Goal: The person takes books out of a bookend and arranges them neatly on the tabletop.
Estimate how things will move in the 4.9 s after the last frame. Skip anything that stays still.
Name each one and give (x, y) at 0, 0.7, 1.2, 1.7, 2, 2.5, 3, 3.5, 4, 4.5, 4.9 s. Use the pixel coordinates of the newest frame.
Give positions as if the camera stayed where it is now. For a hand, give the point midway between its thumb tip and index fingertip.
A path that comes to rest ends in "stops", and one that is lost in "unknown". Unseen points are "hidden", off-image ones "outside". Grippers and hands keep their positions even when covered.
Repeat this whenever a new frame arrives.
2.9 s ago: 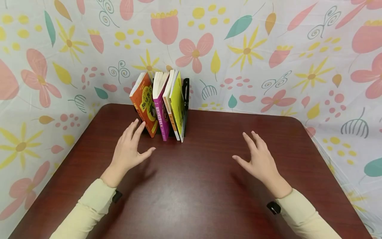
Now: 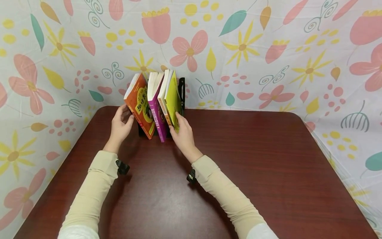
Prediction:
yellow book: (173, 104) (174, 103) (174, 103) (174, 103) (174, 103) (174, 104) (176, 105) (177, 107) (181, 112) (183, 112) (186, 112)
right hand: (179, 119) (180, 119) (181, 120) (182, 123) (182, 125) (183, 128) (185, 130) (188, 132) (192, 134) (195, 135) (202, 134)

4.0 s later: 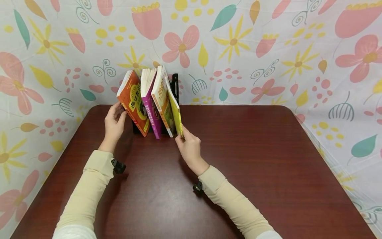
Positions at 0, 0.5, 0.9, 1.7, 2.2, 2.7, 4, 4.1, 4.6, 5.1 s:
yellow book: (174, 108) (176, 108) (180, 108) (194, 114) (200, 124) (208, 123) (209, 123) (209, 123) (207, 124) (206, 126)
left hand: (130, 106) (125, 104) (137, 106) (174, 115) (186, 125) (189, 126) (194, 127) (194, 128) (193, 130) (193, 131)
right hand: (186, 129) (189, 130) (196, 129) (216, 130) (225, 139) (234, 132) (235, 119) (234, 119) (232, 122) (230, 126)

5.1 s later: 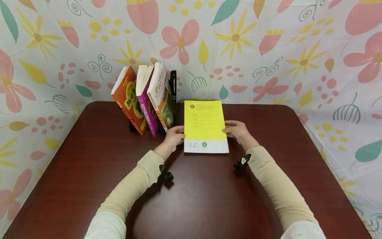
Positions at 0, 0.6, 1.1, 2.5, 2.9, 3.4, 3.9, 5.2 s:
left hand: (192, 131) (191, 129) (192, 128) (194, 130) (196, 129) (198, 126) (194, 121) (154, 97)
right hand: (230, 126) (228, 125) (229, 125) (228, 125) (230, 120) (223, 117) (214, 114) (188, 114)

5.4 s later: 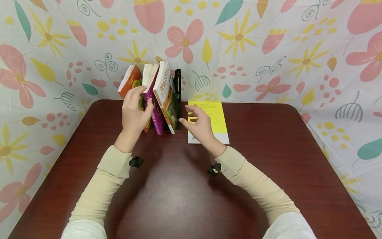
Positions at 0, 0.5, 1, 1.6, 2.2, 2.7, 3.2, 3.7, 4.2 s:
left hand: (154, 92) (132, 84) (118, 87) (123, 96) (131, 101) stops
right hand: (188, 113) (180, 115) (175, 114) (174, 111) (173, 109) stops

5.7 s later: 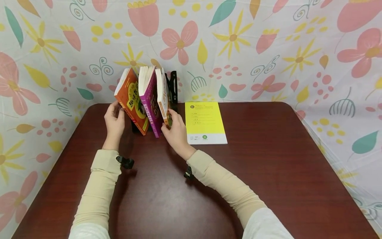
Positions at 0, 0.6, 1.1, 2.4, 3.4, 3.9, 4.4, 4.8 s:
white and orange book: (164, 102) (166, 103) (167, 104) (171, 113) (174, 118) (175, 120) (180, 118) (182, 121)
left hand: (128, 103) (128, 103) (128, 103) (127, 105) (125, 106) (127, 105) (147, 109) (158, 113)
right hand: (172, 116) (176, 119) (178, 121) (185, 126) (192, 133) (196, 131) (202, 129) (206, 132)

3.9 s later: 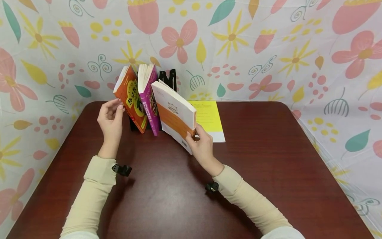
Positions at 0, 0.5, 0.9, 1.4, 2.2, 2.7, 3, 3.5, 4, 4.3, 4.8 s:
white and orange book: (175, 118) (179, 115) (181, 119) (187, 124) (192, 131) (199, 132) (203, 131) (213, 127) (219, 122) (223, 119) (230, 115)
left hand: (127, 102) (147, 106) (157, 111) (172, 122) (175, 136) (181, 138) (186, 137) (195, 133) (201, 127) (206, 125) (216, 120)
right hand: (195, 129) (201, 126) (206, 129) (212, 134) (219, 130) (228, 126) (232, 124) (242, 120) (248, 116) (251, 115) (256, 111)

